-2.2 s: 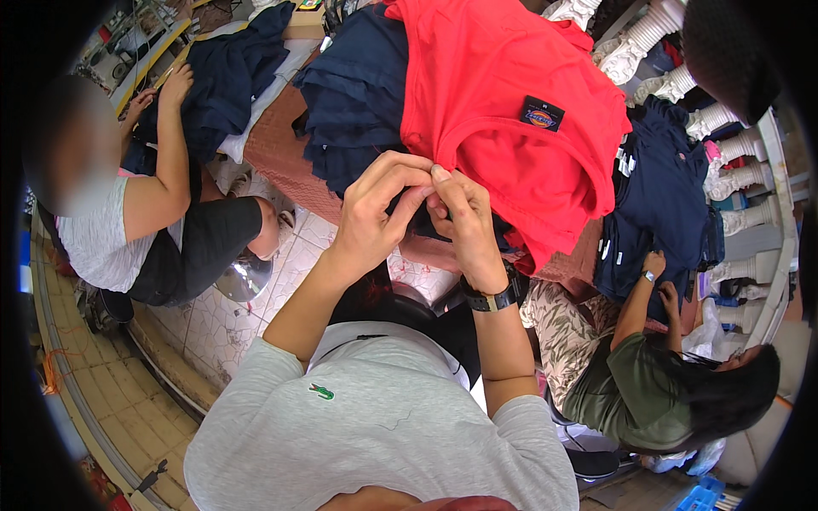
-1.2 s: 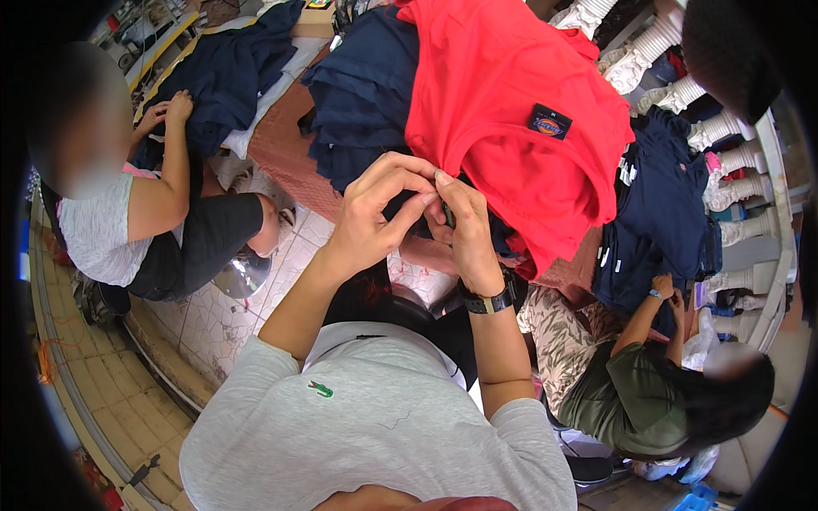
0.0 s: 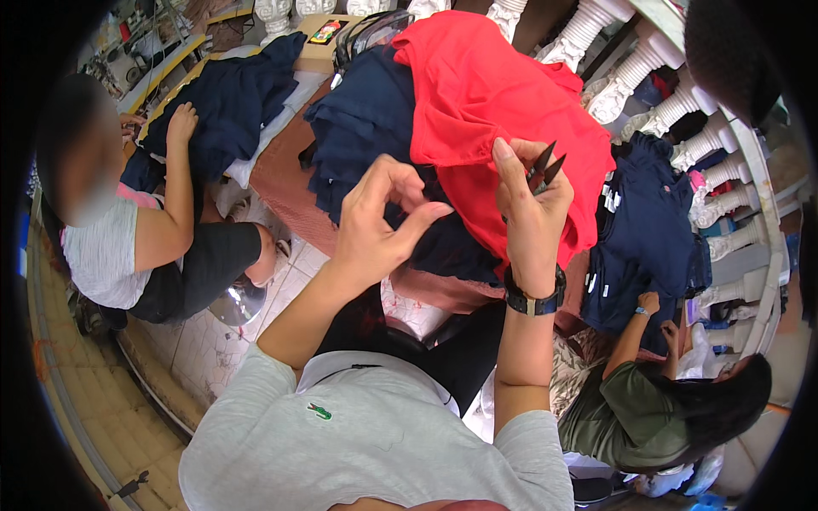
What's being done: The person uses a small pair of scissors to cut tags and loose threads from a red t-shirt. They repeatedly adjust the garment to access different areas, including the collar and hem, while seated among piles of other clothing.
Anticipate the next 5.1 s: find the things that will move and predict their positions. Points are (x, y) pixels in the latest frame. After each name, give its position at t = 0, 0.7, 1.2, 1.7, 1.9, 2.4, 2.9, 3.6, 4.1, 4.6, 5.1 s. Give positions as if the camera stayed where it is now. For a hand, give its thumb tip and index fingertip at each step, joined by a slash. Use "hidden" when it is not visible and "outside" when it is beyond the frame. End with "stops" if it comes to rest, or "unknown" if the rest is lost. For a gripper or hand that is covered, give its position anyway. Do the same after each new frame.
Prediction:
red t-shirt: (505, 121) (518, 111) (520, 118) (513, 107) (516, 104) (523, 107) (520, 108) (519, 111) (510, 129) (504, 141) (497, 151)
small black thread scissors: (539, 176) (562, 177) (563, 181) (557, 187) (555, 191) (510, 186) (527, 189) (550, 194) (531, 224) (496, 254) (435, 226)
left hand: (440, 211)/(421, 187) (502, 142)/(499, 135) (456, 167)/(446, 160) (517, 154)/(512, 142) (514, 135)/(506, 129) (510, 141)/(501, 145) (504, 145)/(497, 139) (496, 139)/(490, 137) (423, 208)/(419, 197) (411, 184)/(413, 189) (400, 220)/(402, 228)
right hand: (502, 147)/(503, 151) (543, 139)/(537, 157) (547, 141)/(540, 160) (541, 148)/(528, 156) (542, 156)/(525, 162) (532, 162)/(492, 187) (540, 162)/(520, 190) (518, 163)/(527, 153) (497, 194)/(505, 182) (466, 223)/(477, 217) (408, 209)/(399, 214)

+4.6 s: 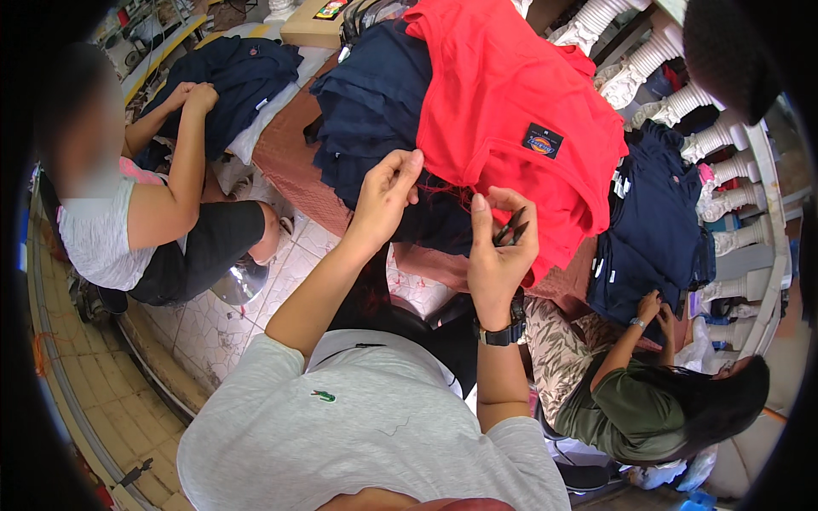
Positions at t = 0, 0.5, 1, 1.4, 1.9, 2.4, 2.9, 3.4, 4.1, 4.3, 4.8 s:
small black thread scissors: (509, 233) (446, 202) (436, 218) (417, 200) (438, 206) (461, 214) (441, 210) (402, 193) (448, 203) (463, 206) (577, 80)
left hand: (421, 159)/(423, 164) (410, 195)/(411, 204) (418, 177)/(418, 188) (404, 186)/(406, 193) (399, 192)/(400, 195) (398, 183)/(392, 162) (400, 171)/(393, 168) (394, 177)/(389, 174) (377, 194)/(370, 183) (392, 160)/(397, 140) (455, 23)/(453, 16)
right hand: (479, 200)/(490, 194) (418, 183)/(408, 189) (408, 200)/(405, 207) (423, 191)/(411, 209) (410, 178)/(416, 208) (446, 195)/(467, 168) (427, 195)/(436, 170) (405, 193)/(399, 214) (412, 210)/(423, 223) (453, 188)/(459, 159) (528, 55)/(532, 42)

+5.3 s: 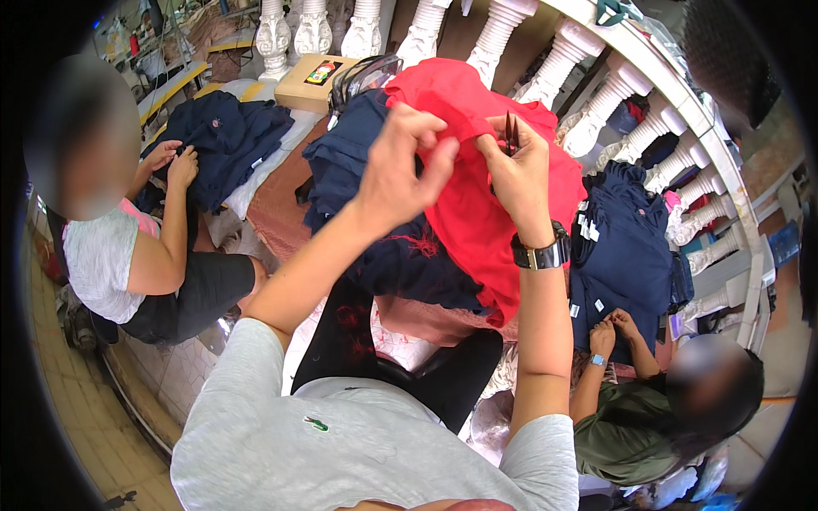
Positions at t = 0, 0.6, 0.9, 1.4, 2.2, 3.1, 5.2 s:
red t-shirt: (476, 166) (488, 163) (492, 163) (493, 164) (491, 167) stops
small black thread scissors: (510, 141) (525, 199) (526, 213) (517, 213) (522, 214) (475, 239) (474, 239)
left hand: (442, 134)/(432, 115) (456, 154)/(453, 156) (480, 200)/(483, 178) (479, 190)/(477, 187) (470, 177)/(466, 189) (466, 213)/(460, 215) (473, 202)/(463, 203)
right hand: (479, 134)/(481, 129) (506, 177)/(489, 176) (505, 189)/(488, 187) (504, 191)/(482, 193) (511, 190)/(485, 194) (485, 213)/(464, 247) (479, 215)/(466, 240)

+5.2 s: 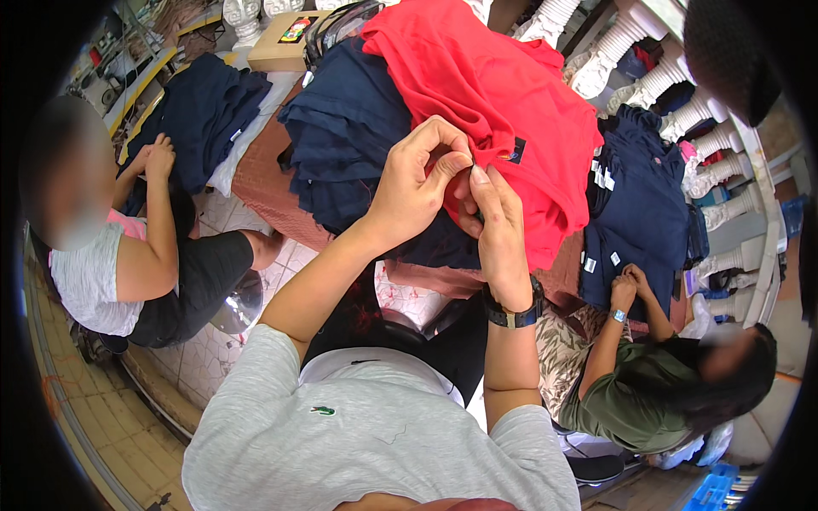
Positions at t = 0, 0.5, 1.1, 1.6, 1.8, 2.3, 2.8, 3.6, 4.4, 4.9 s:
red t-shirt: (493, 115) (491, 120) (491, 116) (478, 122) (488, 110) (491, 110) (503, 117) (485, 94) (482, 121) (497, 123)
small black thread scissors: (477, 198) (531, 156) (554, 164) (557, 174) (559, 215) (622, 172) (555, 230) (594, 126) (546, 74) (600, 203)
left hand: (473, 154)/(460, 156) (474, 169)/(449, 153) (435, 120)/(437, 118) (439, 45)/(445, 26) outside outside outside (515, 154)/(541, 141) (425, 13)/outside (416, 144)/(465, 117)
right hand: (481, 169)/(467, 199) (505, 138)/(500, 140) (513, 146)/(522, 138) (514, 138)/(561, 97) (534, 190)/(558, 170) (594, 151)/(600, 153) (528, 208)/(537, 199) (575, 100)/(568, 89) (520, 49)/(526, 44) (574, 195)/(582, 189)

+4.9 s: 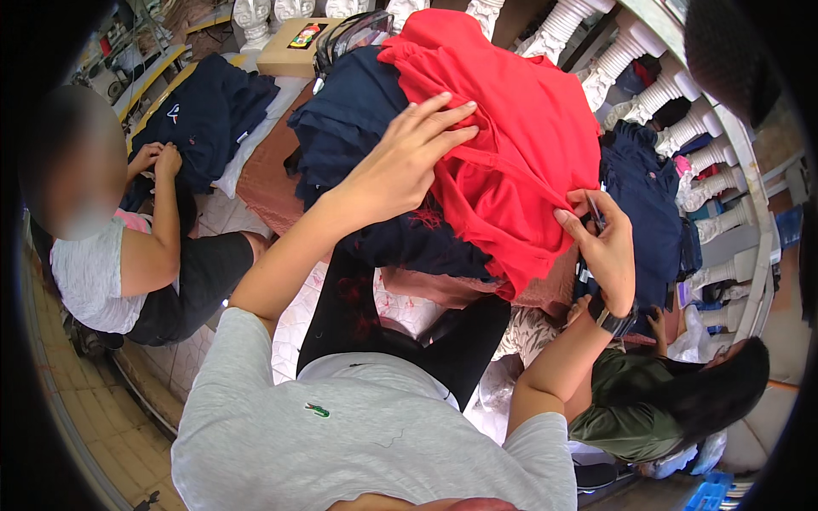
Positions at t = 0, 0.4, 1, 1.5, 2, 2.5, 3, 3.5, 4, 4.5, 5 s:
red t-shirt: (501, 138) (507, 133) (503, 137) (503, 137) (502, 136) (502, 133) (503, 133) (500, 134) (501, 133) (501, 129) (499, 121)
small black thread scissors: (596, 216) (521, 209) (470, 230) (470, 211) (524, 203) (519, 215) (511, 219) (448, 213) (443, 217) (512, 229) (512, 223)
left hand: (424, 155)/(472, 132) (484, 168)/(478, 147) (462, 158)/(456, 163) (464, 165)/(454, 168) (473, 186)/(466, 170) (472, 187)/(465, 161) (453, 175)/(446, 175) (434, 188)/(427, 190) (433, 188)/(429, 191) (423, 207)/(411, 187) (415, 111)/(415, 98)
right hand: (571, 208)/(579, 202) (500, 180)/(478, 195) (480, 185)/(458, 217) (480, 177)/(459, 207) (516, 178)/(497, 204) (519, 186)/(490, 197) (501, 194)/(472, 200) (455, 206)/(441, 222) (444, 191)/(441, 224) (483, 214)/(494, 195) (490, 216)/(483, 188)

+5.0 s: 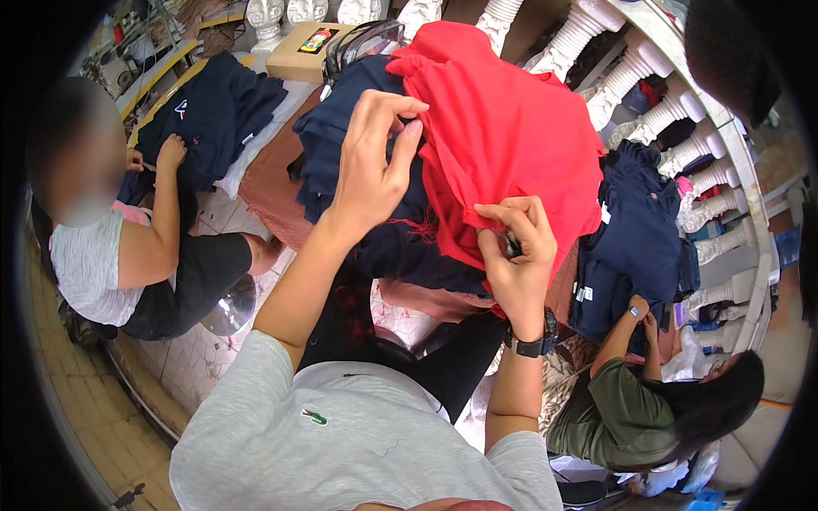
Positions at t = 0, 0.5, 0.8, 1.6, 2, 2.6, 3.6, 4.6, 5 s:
small black thread scissors: (511, 243) (486, 244) (491, 252) (420, 228) (423, 225) (554, 225) (548, 196) (483, 202) (482, 196)
left hand: (420, 126)/(422, 113) (415, 151)/(415, 163) (410, 194)/(413, 189) (401, 196)/(398, 190) (401, 201)/(403, 195) (465, 171)/(464, 159) (500, 147)/(497, 147) (491, 146)/(487, 158) (488, 149)/(484, 162)
right hand: (490, 235)/(484, 207) (474, 239)/(470, 212) (473, 237)/(475, 212) (439, 194)/(405, 222) (442, 186)/(415, 221) (525, 194)/(524, 182) (527, 166)/(524, 170) (501, 183)/(470, 205) (503, 172)/(476, 201)

